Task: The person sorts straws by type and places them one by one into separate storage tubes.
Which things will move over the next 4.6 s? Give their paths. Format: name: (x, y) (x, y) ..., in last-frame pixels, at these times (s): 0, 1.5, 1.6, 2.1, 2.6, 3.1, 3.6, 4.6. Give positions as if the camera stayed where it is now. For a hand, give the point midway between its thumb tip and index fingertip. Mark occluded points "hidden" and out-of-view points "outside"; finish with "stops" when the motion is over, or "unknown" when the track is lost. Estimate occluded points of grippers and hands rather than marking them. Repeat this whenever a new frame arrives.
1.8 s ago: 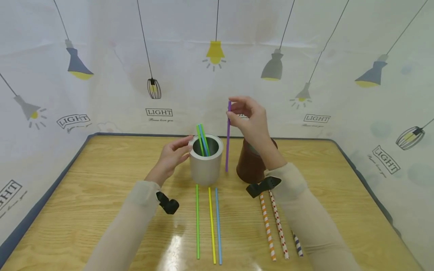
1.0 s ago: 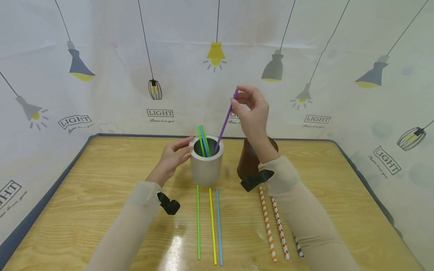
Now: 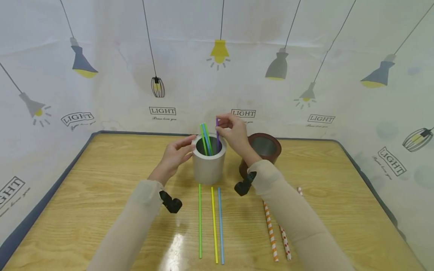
right hand: (217, 123) (213, 129) (214, 131) (220, 136) (225, 147) (227, 158) (225, 173) (221, 187)

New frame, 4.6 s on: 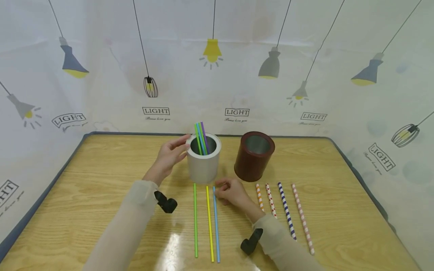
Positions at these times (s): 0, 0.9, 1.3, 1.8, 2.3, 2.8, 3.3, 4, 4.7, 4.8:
light blue plastic straw: (216, 224) (217, 224) (220, 223) (227, 222) (229, 221) (231, 209) (230, 184) (224, 142) (220, 117) (218, 120)
right hand: (216, 186) (214, 189) (215, 189) (217, 189) (217, 189) (221, 176) (225, 152) (225, 110) (228, 91) (226, 94)

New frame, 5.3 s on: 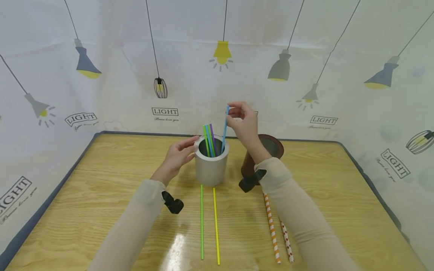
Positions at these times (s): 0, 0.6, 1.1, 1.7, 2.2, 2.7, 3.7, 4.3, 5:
light blue plastic straw: (225, 129) (219, 139) (216, 139) stops
right hand: (228, 112) (220, 125) (216, 128) (216, 128) (223, 133) (231, 144) (227, 170) (219, 187) (214, 190)

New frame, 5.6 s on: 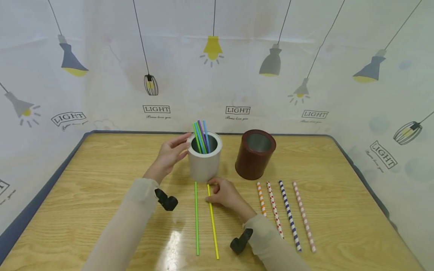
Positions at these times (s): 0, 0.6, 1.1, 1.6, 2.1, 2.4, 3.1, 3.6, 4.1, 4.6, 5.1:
yellow plastic straw: (213, 221) (217, 221) (218, 220) (221, 218) (223, 209) (226, 201) (231, 169) (227, 134) (224, 114) (221, 122) (215, 131)
right hand: (208, 189) (210, 189) (212, 188) (211, 186) (216, 176) (219, 169) (227, 139) (230, 105) (231, 87) (224, 102) (215, 118)

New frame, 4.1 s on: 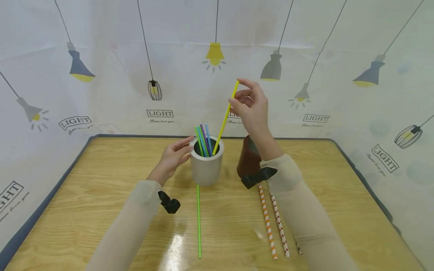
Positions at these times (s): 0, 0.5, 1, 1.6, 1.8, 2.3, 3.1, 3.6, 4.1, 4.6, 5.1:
yellow plastic straw: (226, 117) (223, 125) (217, 134) (213, 139) stops
right hand: (233, 91) (226, 106) (217, 122) (213, 128) (212, 129) (211, 129) (219, 139) (223, 157) (216, 173) (207, 188) (199, 190)

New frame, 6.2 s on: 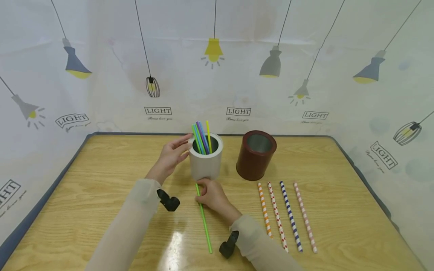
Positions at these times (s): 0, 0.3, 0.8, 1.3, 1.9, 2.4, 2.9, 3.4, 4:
green plastic straw: (203, 218) (204, 218) (207, 216) (213, 210) (218, 198) (222, 172) (223, 139) (221, 113) (217, 123)
right hand: (198, 188) (199, 188) (199, 188) (202, 182) (206, 170) (215, 145) (223, 114) (227, 90) (222, 103)

